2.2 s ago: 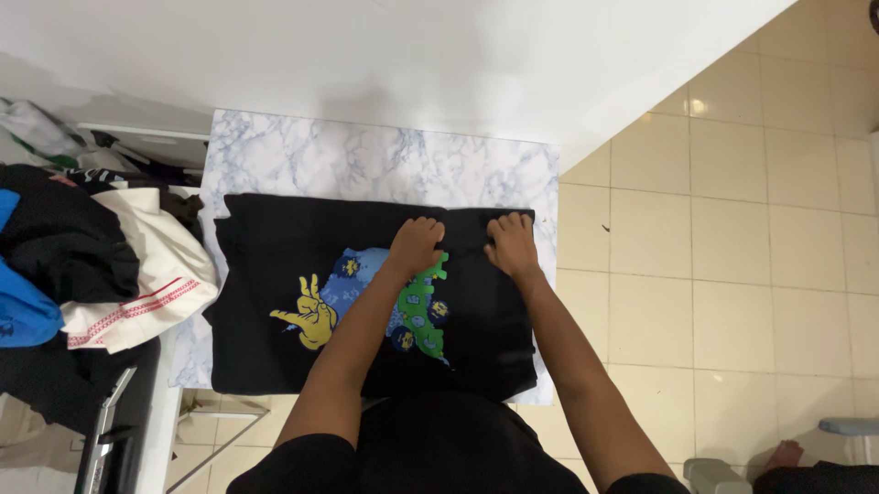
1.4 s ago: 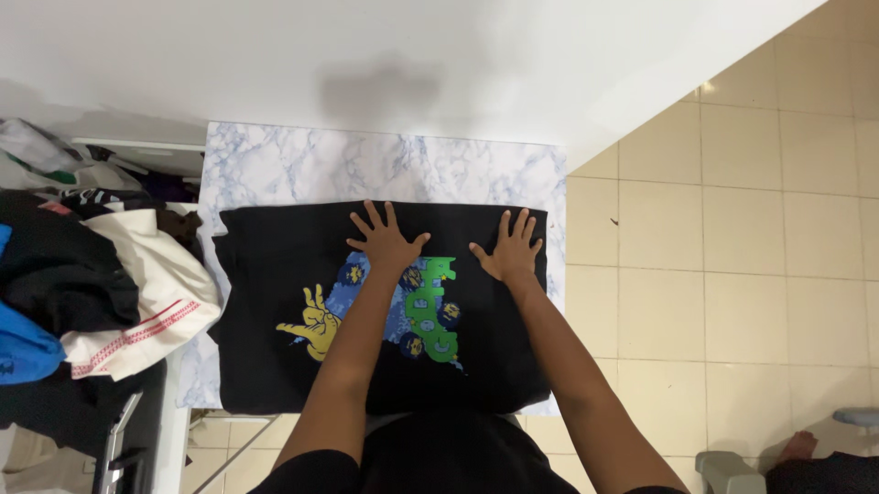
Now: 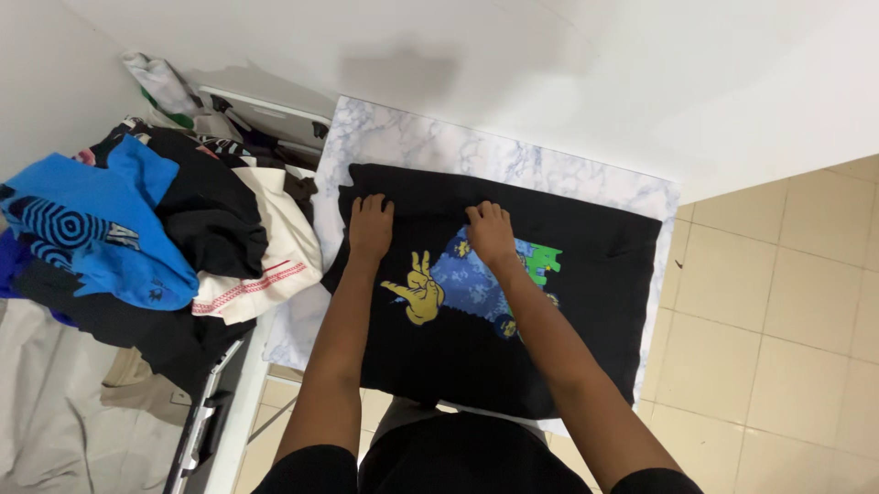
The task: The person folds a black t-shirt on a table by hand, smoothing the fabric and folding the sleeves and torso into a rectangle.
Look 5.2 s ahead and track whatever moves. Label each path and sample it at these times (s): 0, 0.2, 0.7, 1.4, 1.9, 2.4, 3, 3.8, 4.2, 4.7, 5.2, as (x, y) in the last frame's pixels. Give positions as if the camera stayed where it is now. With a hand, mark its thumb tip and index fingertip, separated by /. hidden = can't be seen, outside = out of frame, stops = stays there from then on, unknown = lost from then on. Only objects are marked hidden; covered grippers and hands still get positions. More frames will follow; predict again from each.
black t-shirt with colorful print: (483, 285) (487, 288) (481, 288) (479, 287) (480, 291) (483, 291) (483, 293) (481, 298) (476, 297) (474, 297) (468, 298)
left hand: (385, 217)/(387, 203) (381, 217)/(383, 205) (371, 223)/(375, 208) (435, 221)/(435, 194) (437, 226)/(427, 193) (483, 238)/(481, 212) (479, 240)/(484, 234) (510, 242)/(510, 216) (513, 240)/(513, 213) (575, 272)/(579, 255) (586, 259)/(593, 254)
right hand: (470, 226)/(467, 209) (473, 221)/(469, 212) (476, 241)/(466, 230) (433, 233)/(441, 196) (463, 233)/(491, 198) (500, 244)/(509, 214) (520, 251)/(521, 242) (524, 248)/(545, 217) (555, 263)/(573, 223) (606, 267)/(621, 242) (610, 257)/(638, 248)

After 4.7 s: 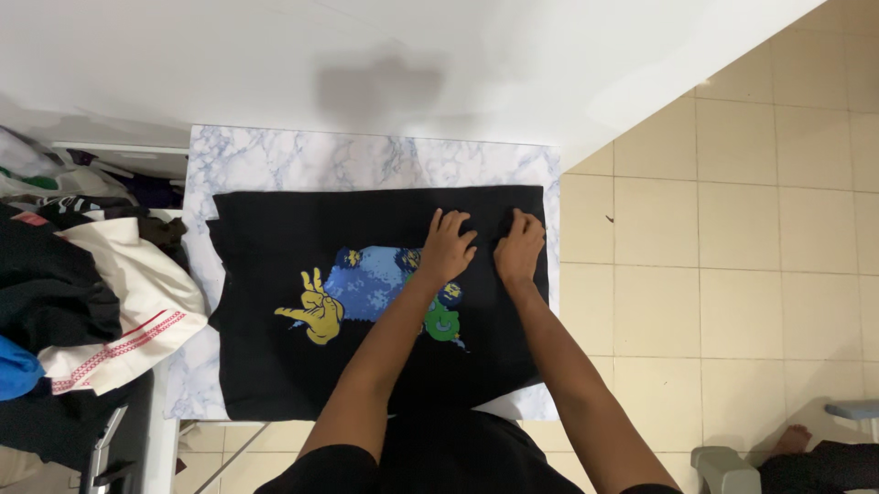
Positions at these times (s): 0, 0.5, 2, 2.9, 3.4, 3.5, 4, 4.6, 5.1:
left hand: (474, 250)/(474, 233) (488, 234)/(493, 227) (421, 249)/(402, 215) (310, 315)/(287, 289) (271, 361)/(228, 350) (266, 366)/(220, 358) (263, 380)/(260, 385) (260, 366)/(273, 361) (282, 321)/(254, 327)
right hand: (506, 238)/(513, 210) (511, 226)/(535, 211) (444, 239)/(461, 207) (346, 314)/(337, 272) (316, 360)/(295, 324) (314, 362)/(290, 327) (301, 383)/(274, 349) (262, 400)/(255, 371) (273, 389)/(266, 330)

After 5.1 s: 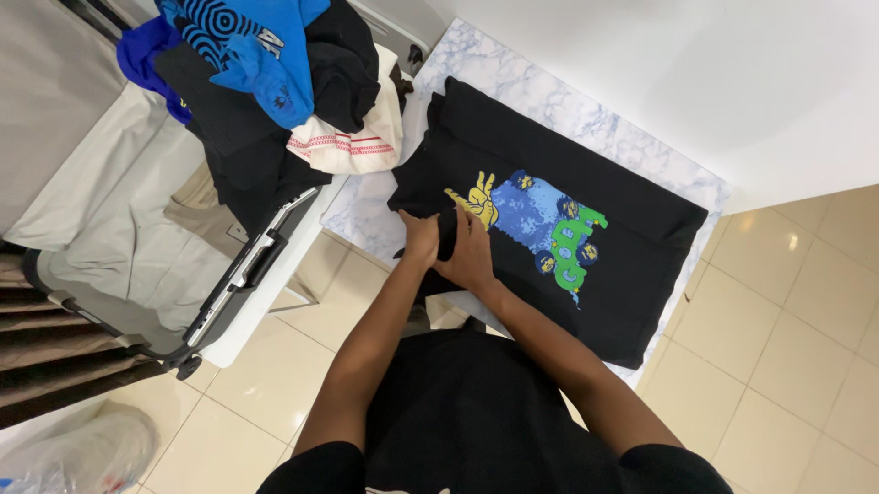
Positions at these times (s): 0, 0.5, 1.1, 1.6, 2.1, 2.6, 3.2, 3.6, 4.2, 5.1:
left hand: (438, 215)/(404, 210) (429, 222)/(431, 196) (421, 226)/(431, 204) (414, 209)/(407, 196) (424, 209)/(412, 204) (411, 201)/(406, 198) (402, 203)/(397, 210) (421, 196)/(402, 195) (428, 197)/(422, 186) (424, 210)/(403, 201)
right hand: (425, 255)/(459, 204) (456, 240)/(462, 218) (435, 277)/(431, 260) (489, 211)/(484, 187) (496, 176)/(496, 183) (497, 168)/(495, 161) (506, 165)/(510, 165) (490, 202)/(500, 222) (488, 280)/(503, 281) (484, 279)/(509, 282)

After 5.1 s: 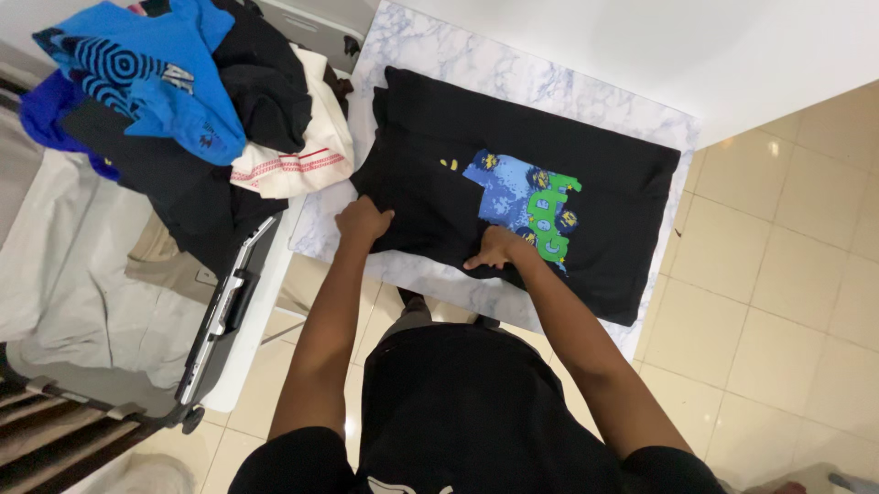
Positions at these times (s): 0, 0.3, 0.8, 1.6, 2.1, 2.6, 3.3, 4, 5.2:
left hand: (392, 213)/(369, 207) (369, 246)/(354, 238) (361, 243)/(352, 245) (379, 188)/(380, 187) (404, 167)/(399, 156) (399, 147)/(395, 146) (436, 158)/(421, 128) (486, 185)/(484, 170) (529, 195)/(513, 201)
right hand: (466, 271)/(492, 268) (453, 277)/(468, 258) (473, 272)/(474, 266) (494, 248)/(492, 238) (508, 206)/(506, 200) (504, 190)/(516, 195) (444, 207)/(457, 174) (530, 225)/(557, 202) (625, 260)/(635, 245)

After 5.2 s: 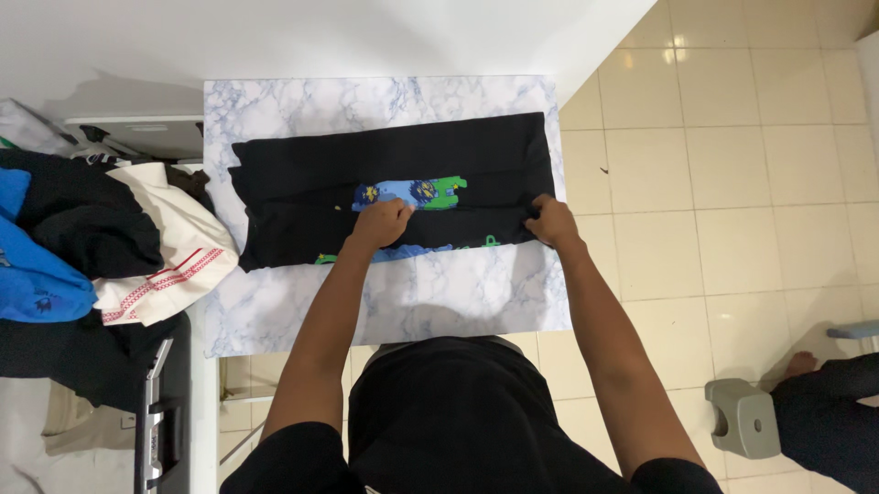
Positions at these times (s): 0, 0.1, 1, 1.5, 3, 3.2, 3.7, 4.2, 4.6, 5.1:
left hand: (409, 208)/(399, 218) (410, 203)/(400, 212) (470, 205)/(468, 187) (424, 190)/(422, 179) (348, 199)/(344, 189) (337, 210)/(320, 205) (295, 192)/(290, 188) (358, 201)/(358, 182) (333, 203)/(309, 176) (283, 193)/(254, 174)
right hand: (528, 228)/(533, 209) (530, 214)/(547, 194) (484, 203)/(491, 177) (501, 195)/(510, 170) (501, 169)/(506, 170) (503, 168)/(508, 169) (499, 162)/(504, 160) (367, 211)/(366, 182) (378, 197)/(393, 162) (333, 199)/(353, 165)

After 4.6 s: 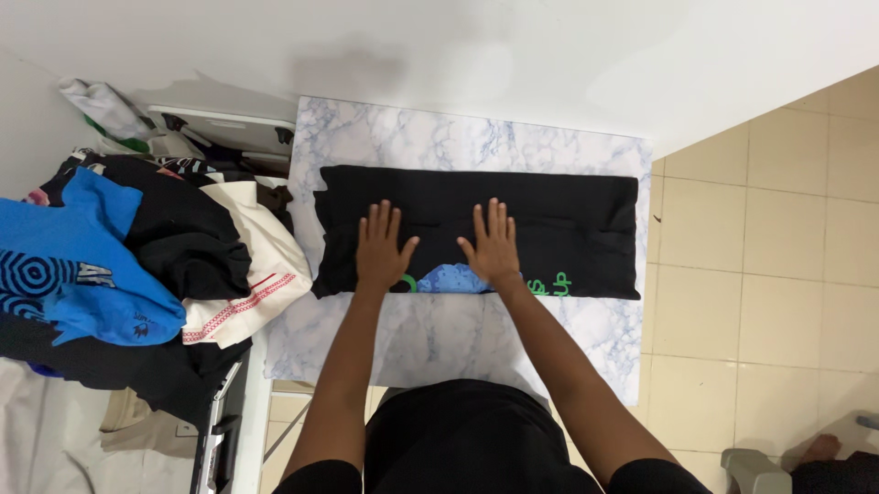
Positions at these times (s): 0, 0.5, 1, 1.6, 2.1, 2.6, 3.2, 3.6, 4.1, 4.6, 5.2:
black t-shirt with colorful print: (478, 232) (470, 233) (473, 229) (469, 234) (463, 233) (466, 234) (464, 233) (459, 234) (445, 244) (423, 243) (412, 236)
left hand: (417, 240)/(398, 210) (368, 223)/(342, 200) (358, 220)/(333, 202) (441, 226)/(423, 198) (539, 240)/(531, 212) (593, 243)/(593, 220) (593, 243)/(592, 224) (580, 235)/(578, 218) (526, 211)/(522, 218) (420, 200)/(414, 192) (360, 194)/(361, 186)
right hand: (460, 238)/(480, 205) (417, 235)/(440, 202) (394, 238)/(414, 202) (452, 234)/(479, 206) (562, 239)/(596, 222) (599, 241)/(635, 220) (602, 234)/(615, 217) (592, 223)/(599, 208) (520, 235)/(527, 220) (434, 287)/(443, 269) (373, 290)/(382, 288)

